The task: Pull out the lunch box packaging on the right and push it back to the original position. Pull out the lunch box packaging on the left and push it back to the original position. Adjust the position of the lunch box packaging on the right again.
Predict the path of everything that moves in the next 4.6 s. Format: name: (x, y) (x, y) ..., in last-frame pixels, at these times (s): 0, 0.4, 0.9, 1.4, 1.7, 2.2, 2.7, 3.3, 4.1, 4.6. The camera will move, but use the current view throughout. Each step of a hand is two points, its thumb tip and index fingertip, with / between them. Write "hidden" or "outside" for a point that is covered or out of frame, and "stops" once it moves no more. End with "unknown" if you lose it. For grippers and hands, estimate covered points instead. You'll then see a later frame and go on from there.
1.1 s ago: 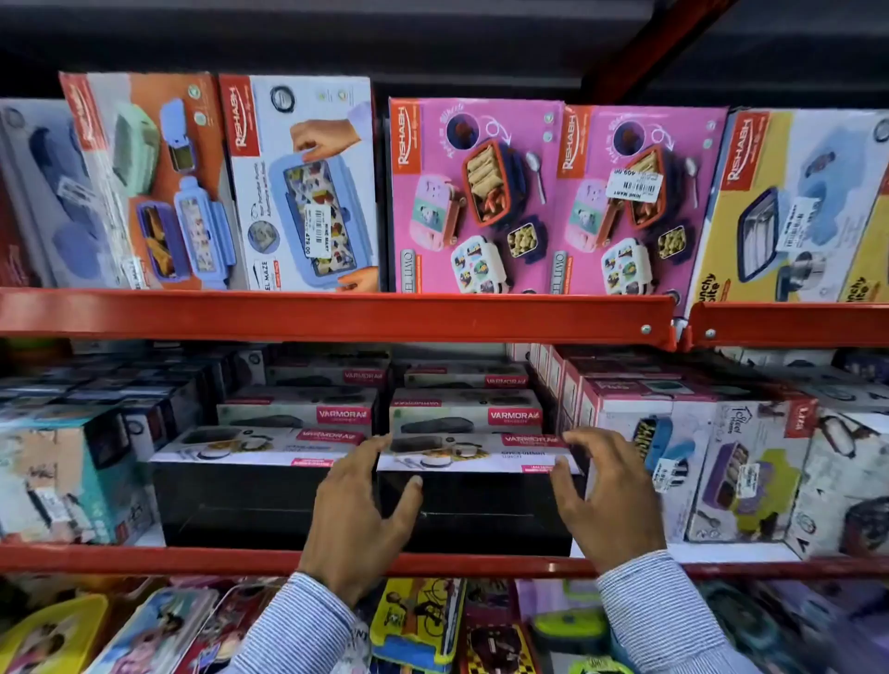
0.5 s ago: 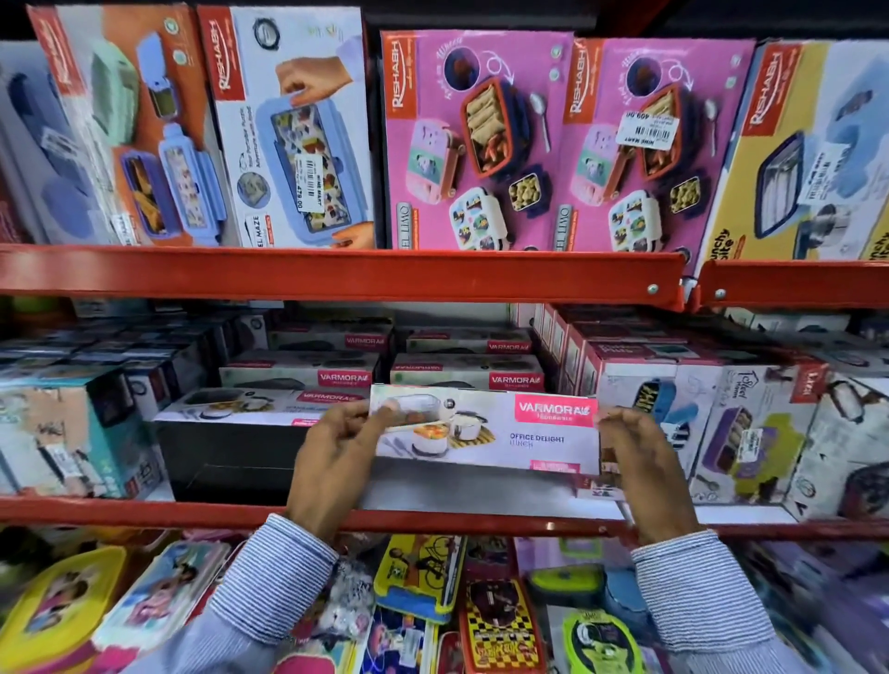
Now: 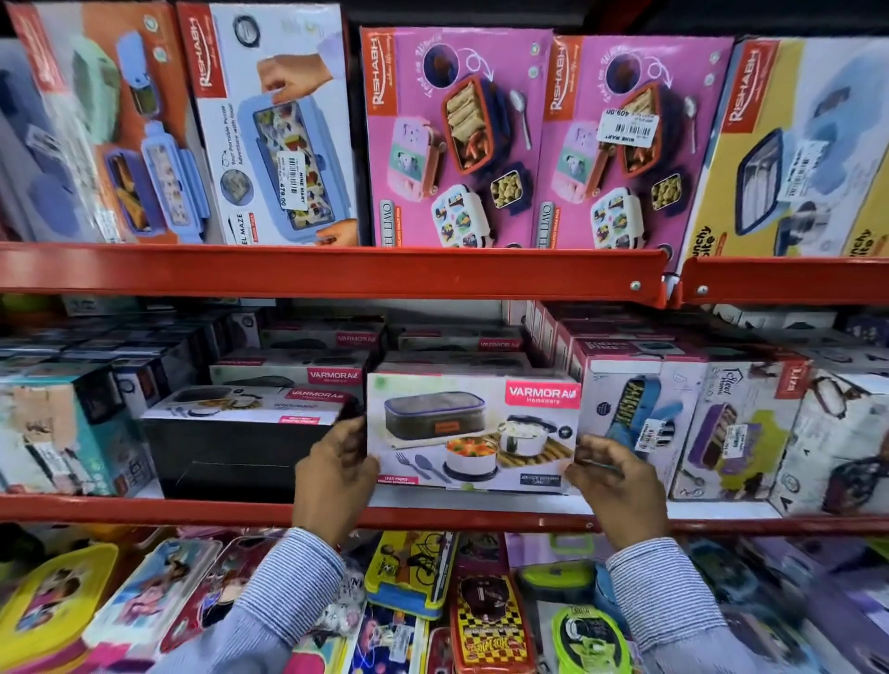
white Varmora lunch box carton: (472, 428) (473, 452) (477, 452) (477, 452) (477, 452) (477, 452) (477, 452) (477, 452) (472, 453) (467, 456)
white Varmora lunch box carton: (244, 442) (244, 442) (244, 442) (216, 434) (211, 403) (254, 443) stops
left hand: (377, 464)/(368, 422) (394, 496)/(375, 462) (197, 455)/(168, 431) (131, 402)/(162, 420) (115, 401)/(97, 429) (167, 490)/(156, 456) (166, 482)/(161, 444) (146, 481)/(129, 457) (398, 488)/(370, 450) (385, 488)/(365, 459)
right hand: (564, 473)/(574, 446) (559, 499)/(570, 476) (357, 469)/(366, 441) (292, 409)/(330, 403) (313, 400)/(326, 405) (319, 485)/(344, 476) (321, 496)/(353, 467) (359, 510)/(364, 476) (557, 504)/(568, 479) (554, 504)/(562, 482)

